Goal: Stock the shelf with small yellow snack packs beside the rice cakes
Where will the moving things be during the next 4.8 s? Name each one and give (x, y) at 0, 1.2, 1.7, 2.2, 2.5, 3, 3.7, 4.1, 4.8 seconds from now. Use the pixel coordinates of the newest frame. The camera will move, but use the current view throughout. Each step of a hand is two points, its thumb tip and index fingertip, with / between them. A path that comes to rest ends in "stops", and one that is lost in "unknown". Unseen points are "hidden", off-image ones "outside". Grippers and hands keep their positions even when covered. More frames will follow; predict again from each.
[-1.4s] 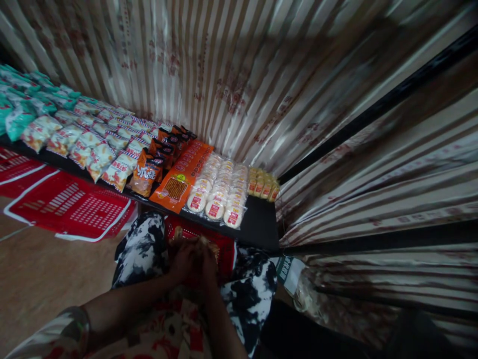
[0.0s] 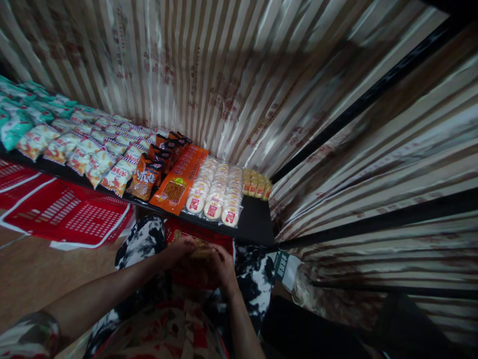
small yellow snack pack: (200, 251) (217, 244) (228, 246) (246, 240) (259, 231) (263, 203) (261, 185) stops
left hand: (195, 250)/(196, 249) (208, 248)/(210, 247) unknown
right hand: (212, 249)/(207, 247) (226, 241)/(220, 239) (228, 243)/(227, 238) (237, 242)/(235, 242) (249, 235)/(248, 235) (253, 210)/(260, 208) (252, 194)/(257, 192) (250, 193)/(254, 189) (250, 195)/(250, 192)

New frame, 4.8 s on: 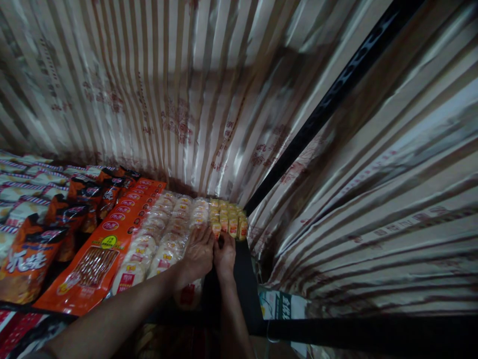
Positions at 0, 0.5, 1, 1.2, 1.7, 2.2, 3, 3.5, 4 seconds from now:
left hand: (211, 252)/(214, 235) (213, 252)/(218, 239) (216, 251)/(220, 241) (218, 250)/(220, 242) (215, 247)/(218, 243) (214, 247)/(218, 242) (222, 243)/(227, 236) (232, 240)/(236, 233) (227, 237)/(230, 230)
right hand: (216, 238)/(218, 232) (218, 238)/(218, 232) (222, 239)/(223, 230) (222, 239)/(226, 230) (220, 240)/(222, 229) (230, 237)/(231, 227) (226, 237)/(228, 227) (233, 238)/(232, 230) (240, 239)/(242, 228)

